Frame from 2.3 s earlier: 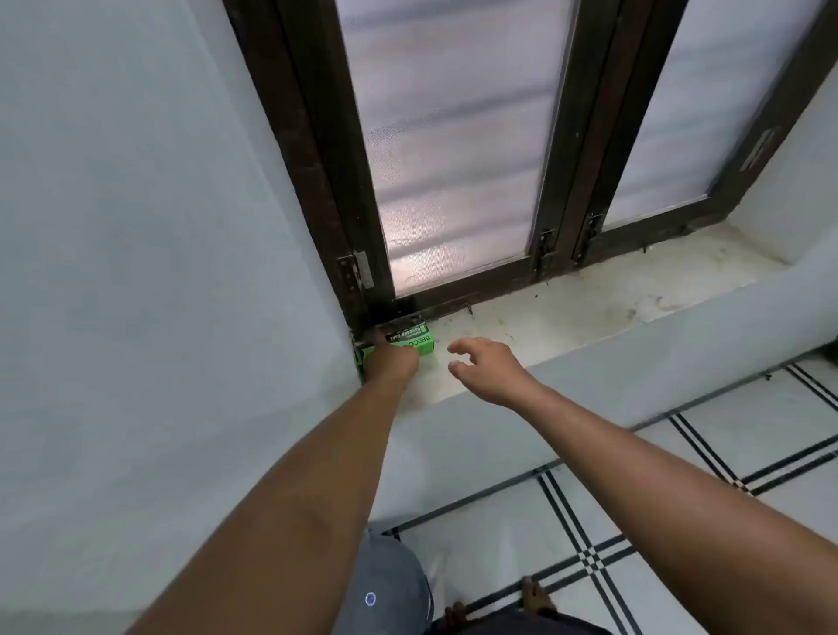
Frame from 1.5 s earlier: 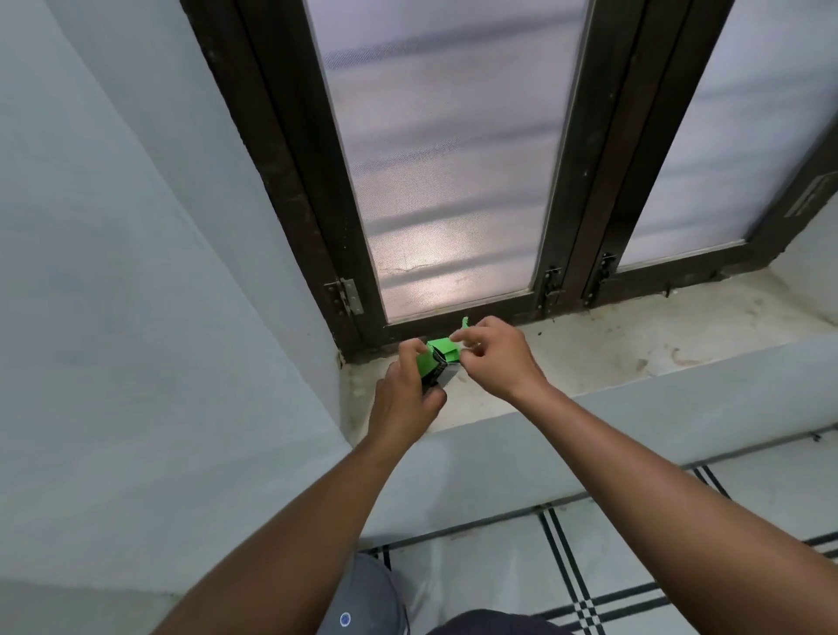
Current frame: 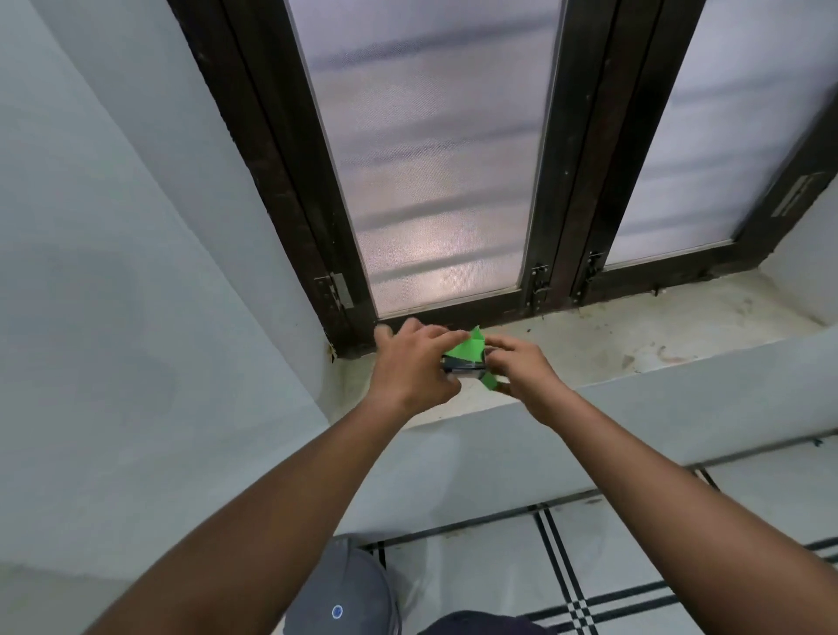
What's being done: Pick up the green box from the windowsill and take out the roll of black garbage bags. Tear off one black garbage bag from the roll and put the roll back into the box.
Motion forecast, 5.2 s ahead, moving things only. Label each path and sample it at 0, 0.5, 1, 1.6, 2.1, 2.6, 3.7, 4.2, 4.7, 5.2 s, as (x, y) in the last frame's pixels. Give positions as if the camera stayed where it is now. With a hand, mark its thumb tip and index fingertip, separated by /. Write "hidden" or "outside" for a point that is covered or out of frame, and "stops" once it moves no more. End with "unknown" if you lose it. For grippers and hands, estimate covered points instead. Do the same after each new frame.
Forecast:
green garbage bag box: (458, 354) (492, 364) (494, 348) (456, 350) (386, 375) stops
roll of black garbage bags: hidden hidden (516, 347) (507, 350) (485, 353) (462, 357) (417, 382) (408, 379) (435, 371) (426, 381)
single black garbage bag: hidden hidden hidden hidden hidden hidden (482, 369) (501, 364) (490, 396) (494, 371)
left hand: (454, 372)/(465, 328) (480, 361)/(497, 334) (478, 357)/(495, 318) (447, 369)/(450, 330) (476, 346)/(472, 356) (450, 348)/(467, 358) (442, 370)/(433, 364) (443, 375)/(424, 365) (464, 376)/(458, 363) (447, 377)/(440, 365)
right hand: (488, 358)/(474, 342) (497, 382)/(482, 368) (506, 350)/(492, 358) (520, 334)/(521, 340) (501, 354)/(493, 359) (457, 378)/(468, 358) (533, 371)/(510, 349) (573, 325)/(566, 336) (455, 374)/(470, 396) (527, 367)/(525, 353)

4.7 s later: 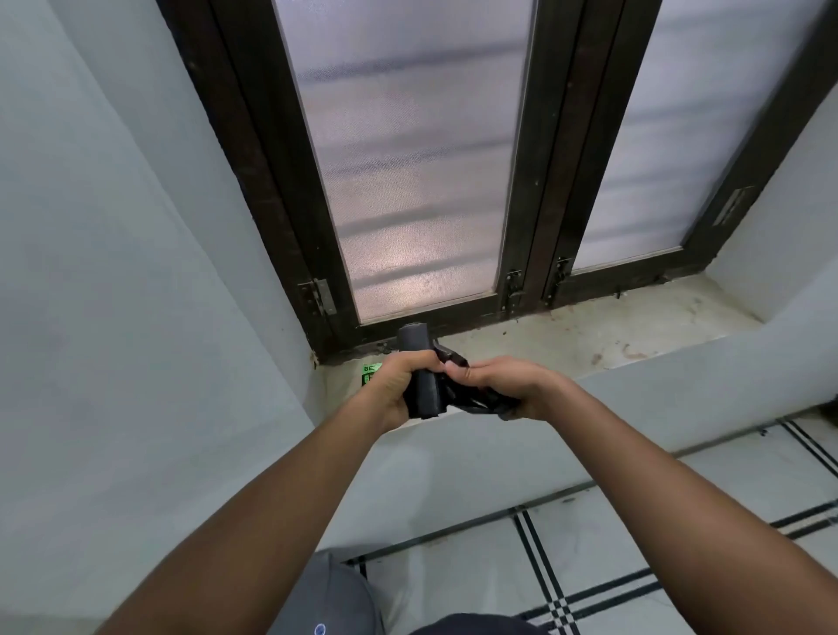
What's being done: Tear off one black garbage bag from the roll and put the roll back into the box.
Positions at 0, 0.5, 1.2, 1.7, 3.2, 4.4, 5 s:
roll of black garbage bags: (420, 371) (412, 380) (414, 384) (411, 385) (435, 390) (409, 362) (419, 368)
single black garbage bag: (474, 391) (477, 369) (481, 382) (484, 380) (490, 395) (494, 395) (491, 356)
left hand: (449, 373)/(442, 362) (433, 375)/(424, 365) (429, 386)/(427, 374) (432, 384)/(427, 373) (459, 394)/(462, 382) (421, 345)/(412, 348) (435, 358)/(410, 348)
right hand: (440, 371)/(455, 393) (507, 363)/(505, 350) (503, 367)/(519, 368) (527, 361)/(507, 367) (474, 373)/(477, 376) (504, 391)/(497, 377) (492, 370)/(500, 343)

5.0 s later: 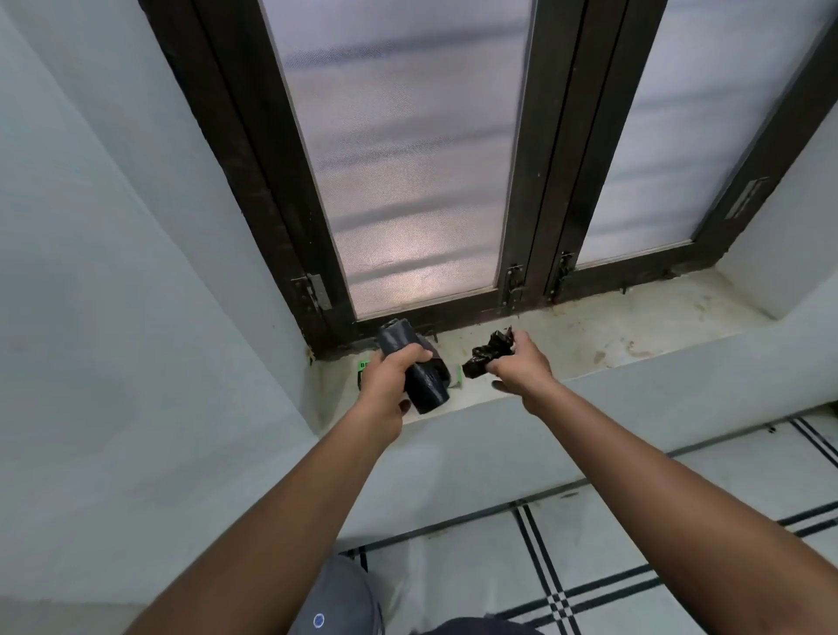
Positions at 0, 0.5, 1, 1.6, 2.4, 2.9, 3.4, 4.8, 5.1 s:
green garbage bag box: (361, 373) (361, 373) (361, 373) (361, 373) (420, 350) (402, 357) (401, 342) (396, 355) (393, 358)
roll of black garbage bags: (414, 367) (431, 367) (475, 358) (471, 351) (474, 338) (429, 325) (411, 326) hidden hidden
single black garbage bag: (488, 354) (489, 335) (502, 394) stops
left hand: (430, 357)/(405, 345) (439, 360)/(407, 341) (462, 349)/(455, 338) (447, 323)/(444, 326) (429, 328)/(421, 331) (423, 354)/(416, 312) (429, 345)/(413, 314) (407, 366)/(395, 338) (401, 365)/(379, 334)
right hand: (490, 368)/(499, 341) (508, 344)/(503, 342) (515, 340)/(507, 339) (470, 371)/(464, 334) (467, 352)/(470, 317) (432, 345)/(421, 301) (432, 328)/(414, 318) (389, 329)/(391, 330) (382, 340)/(387, 338)

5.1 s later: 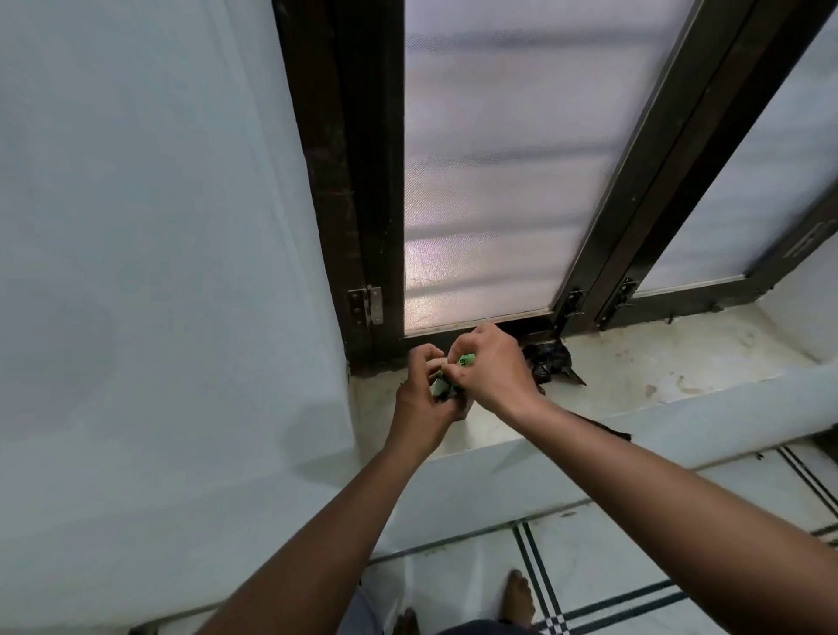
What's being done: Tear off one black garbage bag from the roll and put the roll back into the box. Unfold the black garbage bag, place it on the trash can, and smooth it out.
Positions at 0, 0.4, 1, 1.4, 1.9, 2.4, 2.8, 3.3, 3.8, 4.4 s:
green garbage bag box: (453, 385) (443, 384) (397, 383) stops
single black garbage bag: (551, 368) (551, 368) (551, 368) (572, 391) (561, 423) (555, 455) (523, 583) outside outside hidden
left hand: (462, 394)/(440, 358) (436, 355)/(414, 362) (378, 405)/(374, 384) (433, 412)/(436, 397) (507, 452)/(519, 438) (472, 454)/(461, 444) (359, 534)/(378, 512) (358, 618)/outside outside outside
right hand: (444, 366)/(449, 363) (473, 391)/(475, 370) (443, 383)/(425, 374) (528, 406)/(512, 380) (506, 374)/(508, 353) (496, 441)/(472, 422) (426, 518)/(423, 524) outside outside outside

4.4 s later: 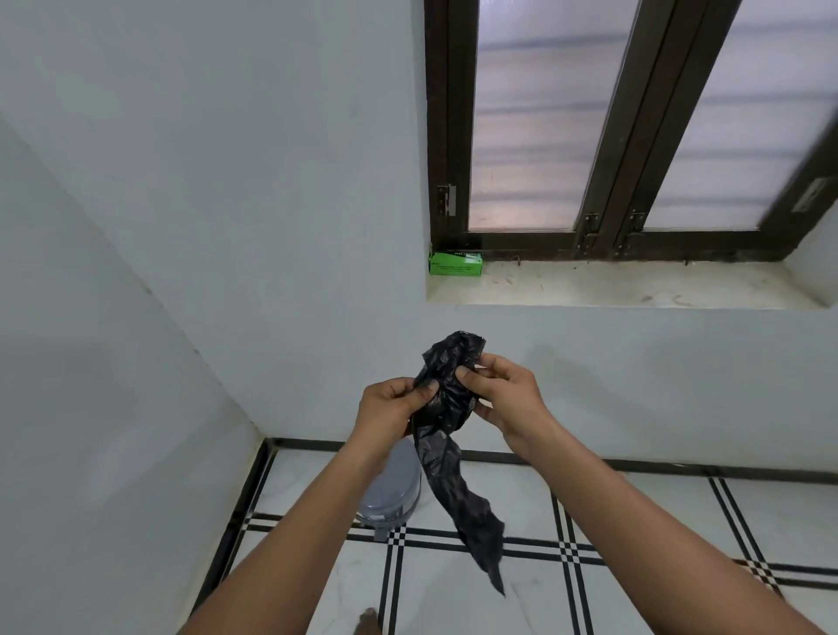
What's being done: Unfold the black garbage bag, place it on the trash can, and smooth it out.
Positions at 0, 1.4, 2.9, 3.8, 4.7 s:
single black garbage bag: (445, 443) (255, 404) (231, 434) (282, 311) (207, 416)
left hand: (435, 386)/(436, 396) (354, 437)/(358, 423) (341, 324)/(337, 346) (350, 402)/(348, 406) (338, 384)/(339, 394)
right hand: (456, 374)/(460, 361) (371, 369)/(362, 371) (364, 404)/(365, 400) (374, 391)/(368, 391) (343, 362)/(350, 382)

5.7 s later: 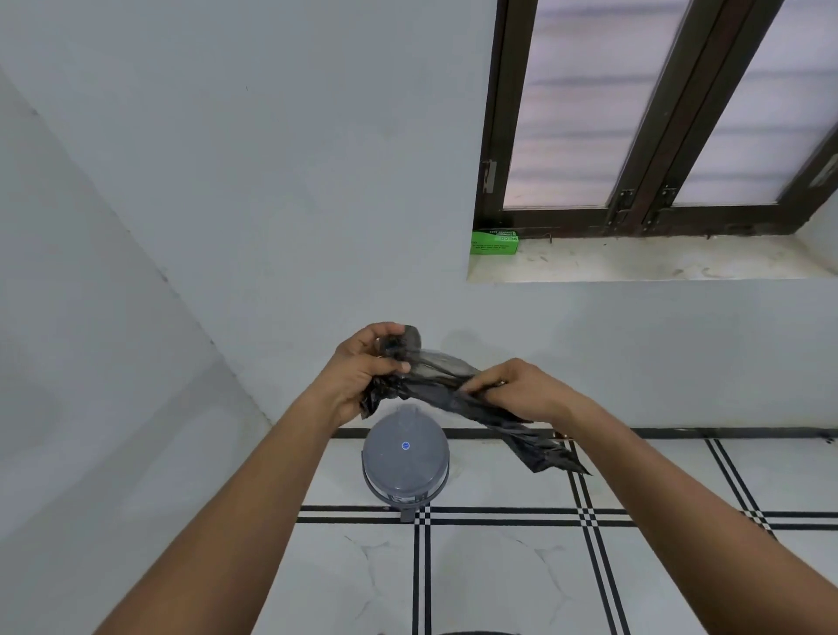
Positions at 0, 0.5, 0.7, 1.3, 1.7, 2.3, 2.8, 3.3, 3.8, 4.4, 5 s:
single black garbage bag: (452, 393) (461, 381) (457, 373) (483, 408) (479, 398) (445, 393) (354, 368) (300, 379) (281, 375) (325, 425) (378, 423)
left hand: (409, 371)/(408, 334) (396, 401)/(391, 344) (395, 395)/(368, 323) (408, 400)/(427, 391) (388, 403)/(397, 390) (379, 398)/(359, 394) (296, 396)/(283, 354) (250, 428)/(228, 389) (242, 416)/(197, 366) (261, 430)/(253, 406) (322, 452)/(320, 435)
right hand: (486, 395)/(458, 391) (502, 384)/(550, 358) (544, 393)/(545, 385) (553, 401)/(532, 392) (527, 399)/(510, 379) (538, 401)/(525, 361) (413, 375)/(399, 335) (372, 393)/(369, 347) (359, 393)/(359, 351) (394, 394)/(394, 393) (416, 433)/(417, 415)

